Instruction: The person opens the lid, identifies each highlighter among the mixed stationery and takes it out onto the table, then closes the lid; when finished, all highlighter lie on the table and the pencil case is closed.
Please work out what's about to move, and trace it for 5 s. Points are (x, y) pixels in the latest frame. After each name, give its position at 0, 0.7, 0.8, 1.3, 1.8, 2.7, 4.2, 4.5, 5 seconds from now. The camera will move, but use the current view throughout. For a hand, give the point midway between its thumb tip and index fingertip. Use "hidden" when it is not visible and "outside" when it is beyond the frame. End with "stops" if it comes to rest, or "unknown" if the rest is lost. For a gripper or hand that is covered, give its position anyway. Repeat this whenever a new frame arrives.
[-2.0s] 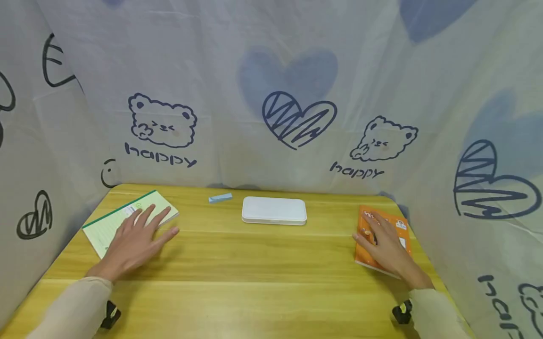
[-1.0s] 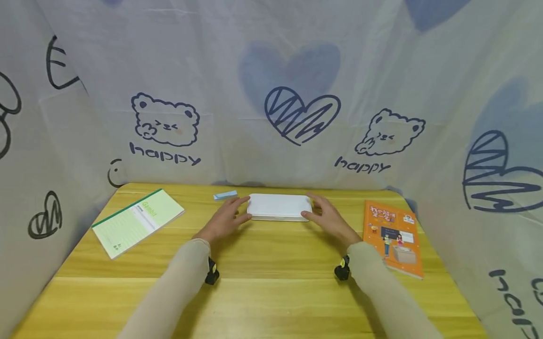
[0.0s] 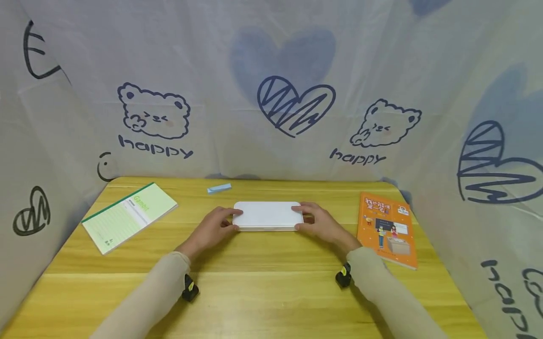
white pencil case: (268, 216) (263, 235) (263, 235) (264, 235) (263, 234) (264, 234) (262, 222) stops
orange highlighter: hidden hidden hidden hidden hidden hidden (255, 237) (255, 237) (240, 226)
left hand: (240, 217) (234, 237) (235, 238) (242, 237) (242, 235) (224, 232) (236, 228) (238, 229) (220, 225)
right hand: (291, 214) (288, 234) (288, 234) (284, 234) (285, 233) (296, 227) (283, 226) stops

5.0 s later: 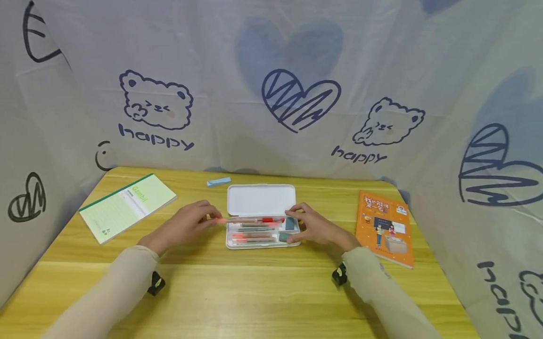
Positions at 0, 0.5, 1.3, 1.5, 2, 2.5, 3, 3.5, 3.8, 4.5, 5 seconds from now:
orange highlighter: (240, 220) (195, 258) (197, 262) stops
orange highlighter: (255, 235) (255, 235) (255, 235) (255, 235) (255, 235) (255, 234) (235, 232) (199, 263) (196, 276) (194, 282) (197, 281)
left hand: (220, 219) (183, 253) (187, 256) (192, 246) (230, 228) (238, 231) (219, 229) (184, 259) (182, 270) (182, 275) (196, 244)

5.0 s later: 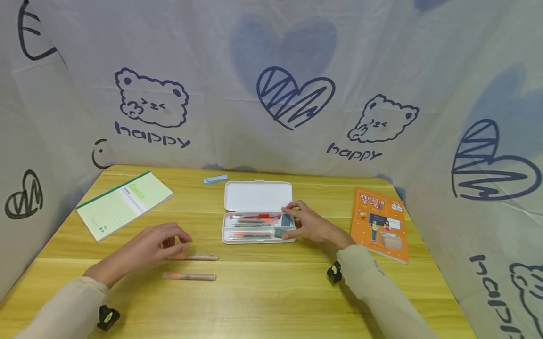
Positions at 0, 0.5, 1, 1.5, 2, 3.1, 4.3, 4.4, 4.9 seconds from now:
orange highlighter: (255, 222) (255, 222) (257, 222) (257, 218) (258, 250) (258, 259) stops
left hand: (192, 240) (236, 216) (244, 220) (239, 219) (240, 246) (240, 250) (233, 222) stops
right hand: (279, 218) (280, 218) (279, 218) (280, 218) (279, 218) (280, 218) (280, 218) (279, 218) (268, 224)

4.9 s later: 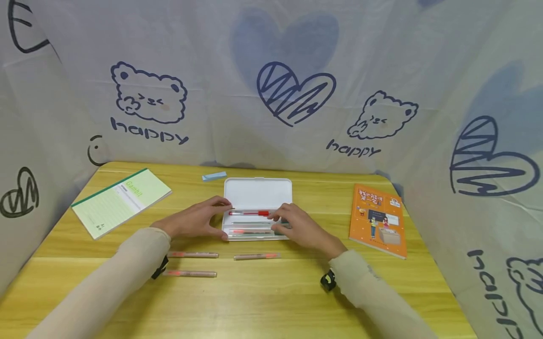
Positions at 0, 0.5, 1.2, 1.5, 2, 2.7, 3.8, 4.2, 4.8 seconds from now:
orange highlighter: (250, 231) (250, 230) (252, 227) (259, 223) (259, 271) (256, 275) stops
right hand: (268, 222) (264, 228) (265, 222) (275, 221) (274, 262) (270, 270) (270, 270) (269, 270) (269, 252)

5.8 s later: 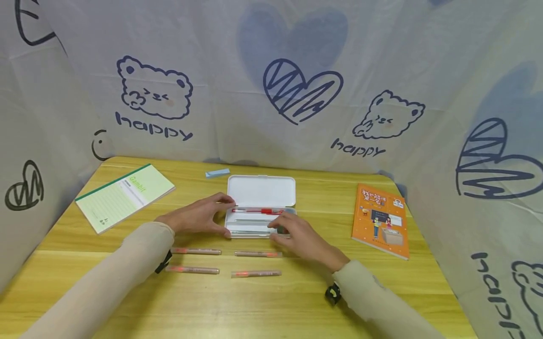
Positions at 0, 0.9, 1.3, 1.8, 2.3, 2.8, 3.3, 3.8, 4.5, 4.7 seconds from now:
teal highlighter: (254, 232) (254, 232) (281, 224) (309, 246) (313, 253) stops
teal highlighter: (256, 219) (256, 219) (256, 219) (256, 219) (256, 219) (256, 219) (256, 219) (256, 220) (260, 215) (271, 213)
right hand: (268, 231) (264, 230) (291, 223) (319, 242) (322, 249) (317, 243) (287, 218) (269, 217) (274, 215) (285, 214)

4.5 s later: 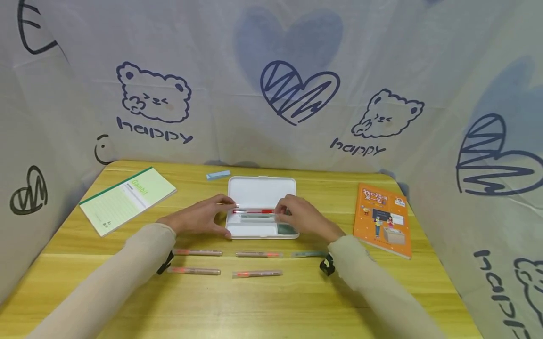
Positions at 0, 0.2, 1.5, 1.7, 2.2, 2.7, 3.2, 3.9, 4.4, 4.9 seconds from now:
teal highlighter: (260, 216) (271, 214) (315, 271) stops
left hand: (236, 219) (236, 218) (236, 218) (236, 218) (236, 218) (236, 218) (236, 218) (228, 195) (230, 193) unknown
right hand: (274, 215) (285, 215) (326, 266) (327, 266) (326, 264) (323, 248) (298, 215) (293, 197) (292, 195) unknown

